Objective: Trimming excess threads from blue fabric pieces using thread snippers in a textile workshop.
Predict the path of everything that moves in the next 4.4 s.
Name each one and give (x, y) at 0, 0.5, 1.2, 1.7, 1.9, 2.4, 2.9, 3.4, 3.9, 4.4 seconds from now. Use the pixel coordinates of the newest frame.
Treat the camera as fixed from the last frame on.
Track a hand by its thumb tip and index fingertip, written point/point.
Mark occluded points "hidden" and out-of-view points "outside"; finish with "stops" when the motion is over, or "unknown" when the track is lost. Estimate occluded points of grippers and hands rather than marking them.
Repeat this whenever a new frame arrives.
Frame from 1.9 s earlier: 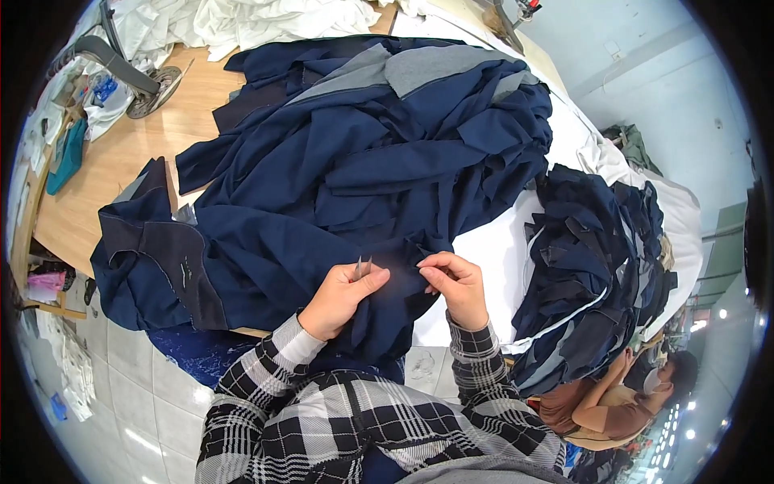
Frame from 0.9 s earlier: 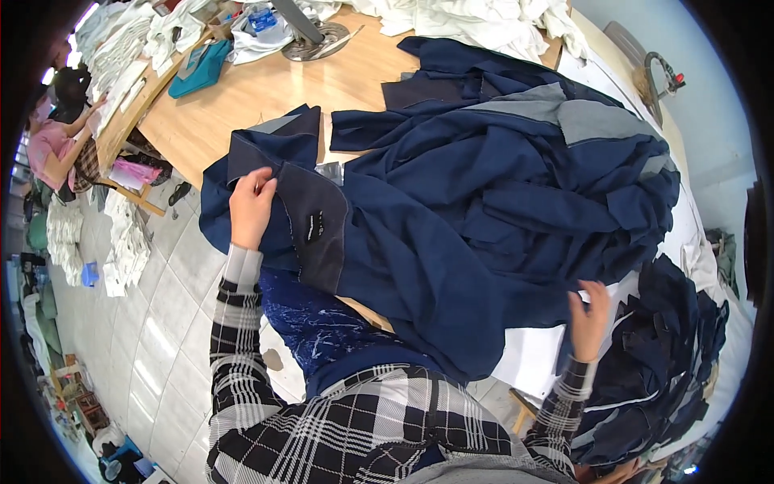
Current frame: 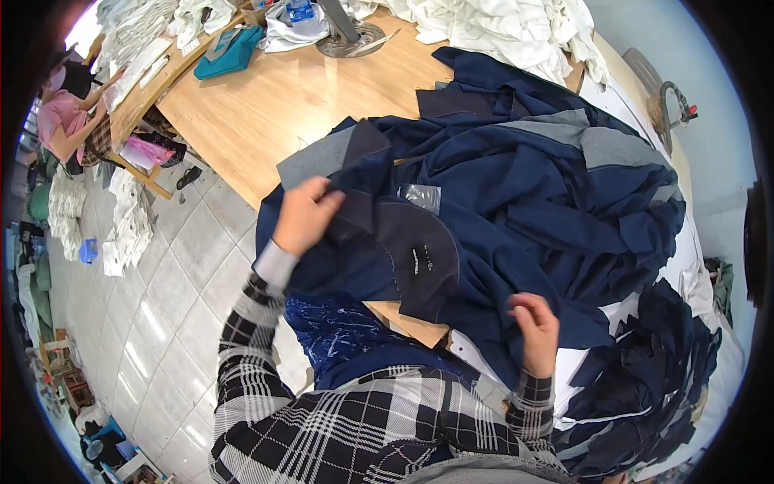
navy garment with grey facings: (423, 260) (429, 278) (495, 300) (523, 290) (530, 290) (534, 306) (557, 308) (553, 294) stops
metal thread snippers: hidden hidden hidden hidden (425, 335) (443, 310) (465, 275) (489, 290) (492, 292) (482, 294)
left hand: (340, 201)/(332, 197) (331, 224)/(333, 200) (350, 214)/(351, 189) (384, 247)/(379, 241) (427, 323)/(438, 315) (441, 343)/(452, 340) (500, 297)/(509, 277) (509, 305)/(508, 294) (512, 328)/(513, 308) (495, 318)/(498, 311)
right hand: (522, 306)/(517, 294) (492, 298)/(490, 273) (591, 319)/(599, 307) (492, 293)/(527, 262) (523, 302)/(546, 287) (528, 307)/(547, 284) (550, 293)/(546, 286) (564, 305)/(565, 296) (517, 321)/(523, 291) (518, 325)/(526, 286)

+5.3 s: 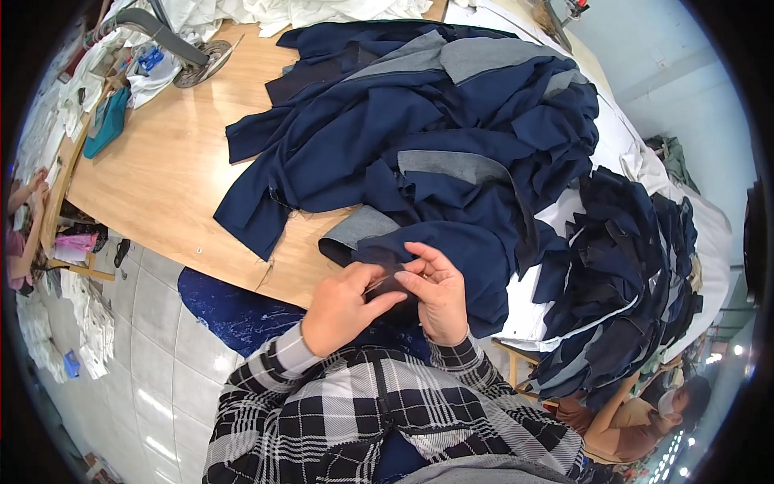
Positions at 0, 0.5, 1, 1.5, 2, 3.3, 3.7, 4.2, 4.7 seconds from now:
metal thread snippers: (376, 286) (357, 267) (357, 266) (361, 269) (359, 255) hidden hidden (377, 267) (376, 261)
left hand: (393, 295)/(381, 279) (382, 275)/(385, 274) (382, 275)/(383, 273) (382, 275)/(386, 268) (382, 271)/(386, 261) (419, 312)/(428, 294) (412, 285)/(415, 270) (408, 282)/(410, 276) (409, 274)/(409, 273)
right hand: (402, 276)/(411, 242) (406, 285)/(408, 245) (404, 283)/(402, 245) (417, 266)/(409, 227) (419, 264)/(411, 228) (431, 276)/(437, 236) (433, 284)/(439, 237) (435, 279)/(446, 233) (428, 285)/(437, 236)

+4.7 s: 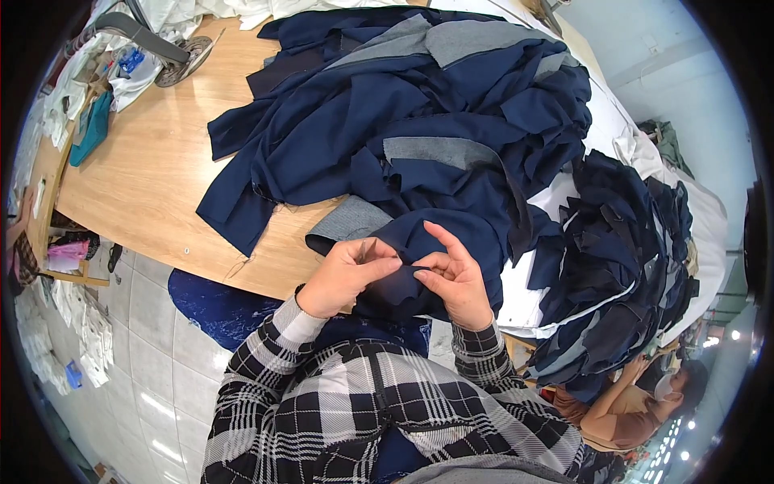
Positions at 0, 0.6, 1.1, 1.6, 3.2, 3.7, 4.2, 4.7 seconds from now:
navy garment with grey facings: (441, 215) (441, 217) (441, 218) (441, 220) (439, 224) (439, 237) (437, 239) (490, 218)
metal thread snippers: (364, 253) (357, 251) (357, 250) (358, 253) (360, 282) (335, 265) (305, 244) (269, 217)
left hand: (399, 266)/(399, 265) (386, 251)/(385, 254) (388, 254)/(386, 257) (389, 258)/(390, 259) (362, 301)/(354, 277) (257, 240)/(250, 214) (367, 307)/(378, 280) (323, 252)/(300, 162)
right hand: (419, 276)/(427, 224) (421, 272)/(426, 226) (424, 271)/(425, 228) (399, 283)/(402, 247) (387, 295)/(373, 263) (352, 379)/(336, 372) (492, 185)/(511, 159) (630, 118)/(638, 103)

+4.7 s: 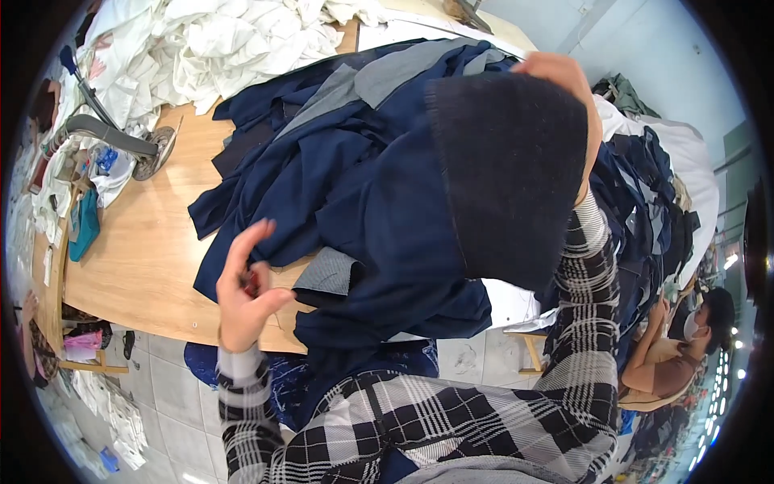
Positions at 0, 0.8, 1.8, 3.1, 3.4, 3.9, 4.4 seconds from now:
navy garment with grey facings: (417, 236) (338, 219) (264, 255) (232, 99) (276, 61) (375, 88) (372, 135)
metal thread snippers: (250, 281) (182, 217) (107, 150) hidden hidden hidden hidden
navy garment with grey facings: hidden hidden hidden hidden hidden (618, 176) (627, 199)
left hand: (299, 299)/(266, 230) (279, 166)/(114, 101) (140, 114)/(137, 93) (162, 129)/(171, 111) (205, 119)/(205, 99) (299, 133)/(291, 106) (225, 248)/(218, 236)

